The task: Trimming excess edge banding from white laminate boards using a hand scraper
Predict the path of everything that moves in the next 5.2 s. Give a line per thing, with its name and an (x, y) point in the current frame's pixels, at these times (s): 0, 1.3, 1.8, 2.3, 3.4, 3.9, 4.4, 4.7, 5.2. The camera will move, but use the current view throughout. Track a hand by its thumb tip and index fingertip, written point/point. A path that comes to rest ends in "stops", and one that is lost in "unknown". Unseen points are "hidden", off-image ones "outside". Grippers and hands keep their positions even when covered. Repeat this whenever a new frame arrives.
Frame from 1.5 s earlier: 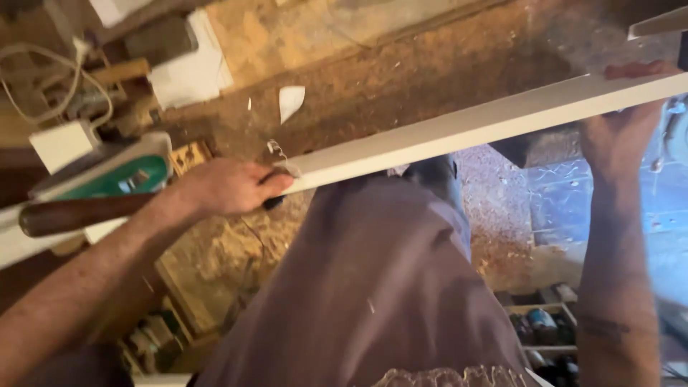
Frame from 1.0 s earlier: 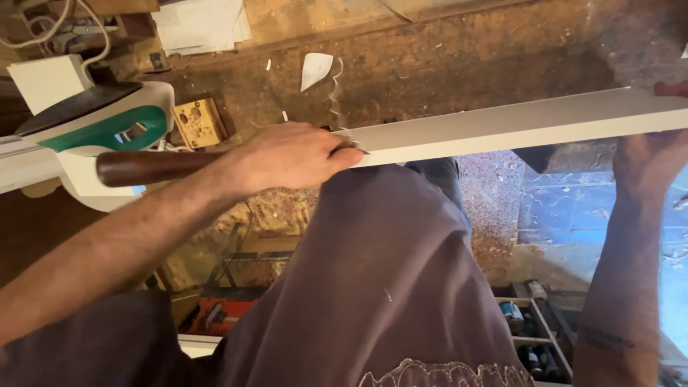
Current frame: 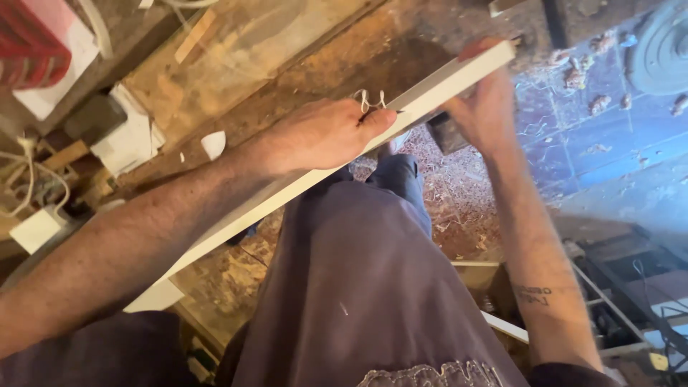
white laminate board: (339, 159) (367, 129) (246, 171) (221, 170) (301, 209) (271, 228) (212, 264) (212, 253) (250, 215)
wide chisel scraper with wooden handle: (269, 161) (128, 222) (134, 273) (146, 265) (218, 330) outside (196, 386) (198, 385) outside
curly edge banding shaving: (371, 100) (391, 60) stops
left hand: (395, 111)/(368, 145) (201, 164)/(185, 184) (174, 242)/(161, 231) (177, 255)/(168, 230) (229, 317)/(211, 299) (205, 377)/(199, 365) (200, 370)/(195, 360) (200, 373)/(192, 360) outside/(143, 360)
right hand: (429, 90)/(463, 59) (430, 96)/(444, 45) unknown

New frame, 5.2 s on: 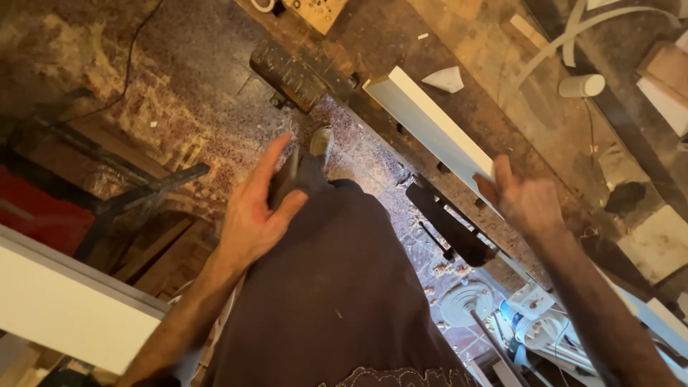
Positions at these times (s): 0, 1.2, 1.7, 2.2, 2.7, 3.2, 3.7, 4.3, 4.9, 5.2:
white laminate board: (505, 199) (490, 146) (506, 149) (509, 153) (517, 176) (521, 141) (514, 115) stops
wide chisel scraper with wooden handle: (277, 191) (351, 105) (360, 93) (356, 84) (321, 44) outside outside outside outside outside
left hand: (299, 193)/(286, 135) (359, 105)/(387, 53) (358, 98)/(389, 46) (361, 97)/(394, 45) (371, 59)/(408, 47) (365, 29)/(413, 45) (356, 22)/(411, 47) (365, 15)/(410, 49) (357, 27)/(398, 65) (350, 27)/(396, 66)
right hand: (478, 181)/(501, 178) (381, 80)/(408, 67) (390, 63)/(412, 65) (392, 73)/(416, 67) (416, 117)/(432, 103) (448, 120)/(467, 113) (451, 107)/(467, 103) (455, 111)/(467, 104) stops

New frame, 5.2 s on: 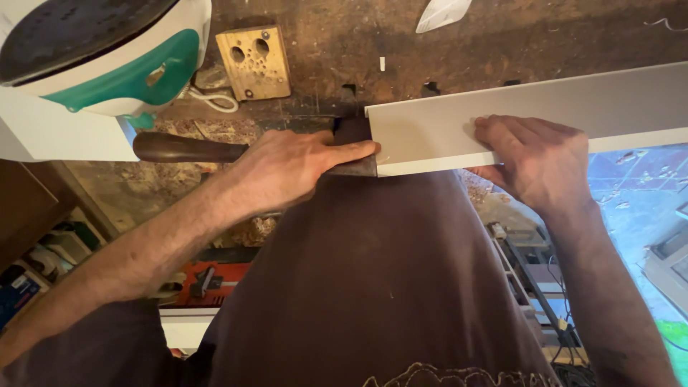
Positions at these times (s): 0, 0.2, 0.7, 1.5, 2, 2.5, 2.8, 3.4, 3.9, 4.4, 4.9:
white laminate board: (543, 121) (544, 120) (548, 124) (684, 137) (591, 112) (630, 110) outside outside outside outside outside
wide chisel scraper with wooden handle: (258, 153) (260, 152) (249, 176) (352, 190) (390, 215) (487, 194) (587, 152) outside outside outside outside
long curly edge banding shaving: hidden hidden hidden (397, 125) (364, 130) (386, 111) (441, 69) (476, 45) (475, 20) (537, 18) (549, 25)
left hand: (310, 158)/(374, 144) (311, 156)/(375, 145) (337, 168)/(373, 146) (457, 180)/(471, 154) (462, 197)/(482, 159) (560, 181)/(553, 147) (650, 155)/(641, 133) outside outside outside outside
right hand: (469, 174)/(477, 128) (465, 174)/(477, 128) (469, 175)/(483, 134) (509, 178)/(531, 132) outside outside outside outside outside outside outside

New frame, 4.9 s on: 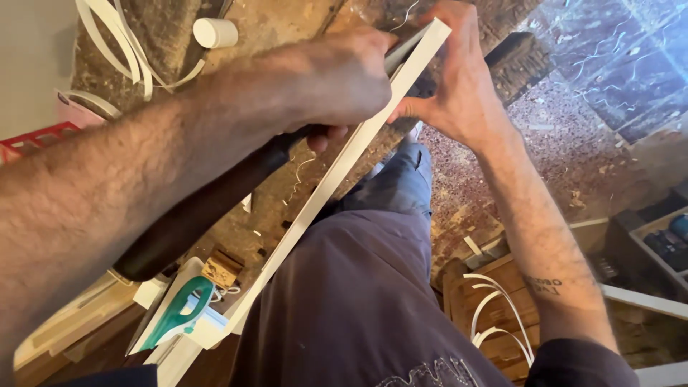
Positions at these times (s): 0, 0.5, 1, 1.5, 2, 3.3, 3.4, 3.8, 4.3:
white laminate board: (339, 172) (343, 169) (288, 185) (231, 240) (212, 261) (215, 271) (214, 272) (216, 278) (236, 262)
wide chisel scraper with wooden handle: (279, 151) (299, 130) (183, 301) (224, 322) (216, 320) (223, 319) (223, 320) (227, 321) (231, 324)
long curly edge banding shaving: (319, 129) (320, 131) (366, 95) (366, 95) (366, 95) (278, 140) (267, 151) (295, 138) hidden
left hand: (377, 86)/(390, 87) (373, 78)/(366, 114) (251, 243)/(221, 226) (237, 298)/(214, 272) (225, 300)/(206, 277) (227, 291)/(205, 278) (225, 292)/(204, 278) (231, 294)/(207, 280) (244, 298)/(219, 283)
right hand: (384, 120)/(422, 16) (380, 120)/(424, 18) (420, 40)/outside (271, 131)/(255, 79) (276, 66)/(271, 57) (265, 169)/(249, 151) (257, 180)/(233, 172) (258, 137)/(259, 124) outside

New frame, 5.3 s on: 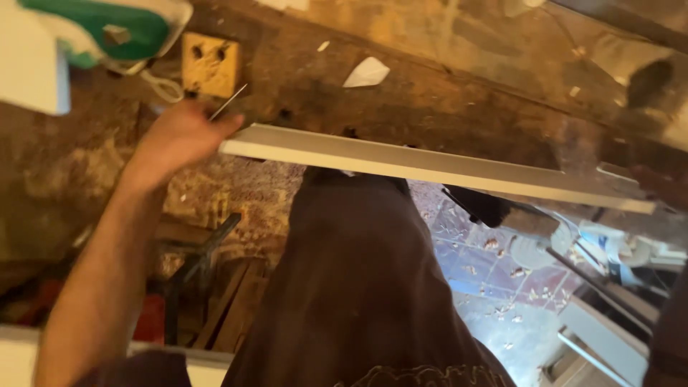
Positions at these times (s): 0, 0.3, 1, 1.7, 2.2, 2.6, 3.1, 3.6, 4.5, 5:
white laminate board: (430, 167) (425, 169) (430, 132) (445, 146) (438, 160) (405, 168) (358, 164) (356, 158) stops
wide chisel scraper with wooden handle: (199, 124) (210, 126) (222, 108) (248, 131) (247, 144) (230, 157) (203, 184) (206, 170) (197, 152) (131, 155)
left hand: (246, 118)/(231, 122) (251, 141)/(227, 133) (244, 126)/(225, 92) (262, 137)/(240, 95) (255, 152)/(240, 114) (233, 162)/(221, 117) (217, 166)/(199, 127) (211, 166)/(208, 115) (200, 145)/(205, 100) (146, 146)/(161, 95)

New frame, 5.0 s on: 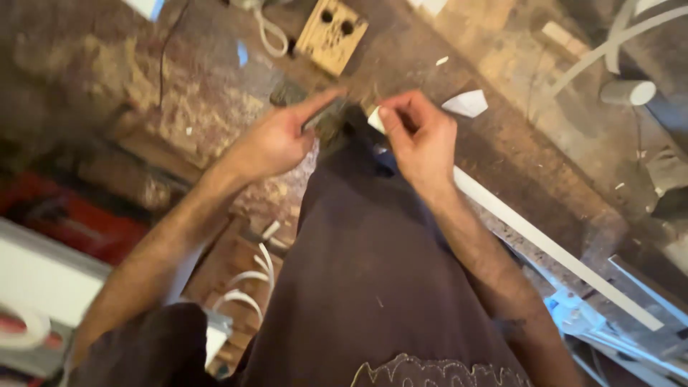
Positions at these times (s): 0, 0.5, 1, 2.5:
white laminate board: (505, 215) (503, 185) (488, 187) (563, 237)
wide chisel scraper with wooden handle: (296, 134) (277, 60) (278, 25) (460, 122)
left hand: (315, 132)/(349, 87) (318, 81)/(380, 71) (317, 68)/(373, 88) (488, 183)/(474, 187)
right hand: (389, 111)/(387, 107) (444, 257)/(434, 215) (477, 209)/(502, 189) (503, 227)/(527, 213)

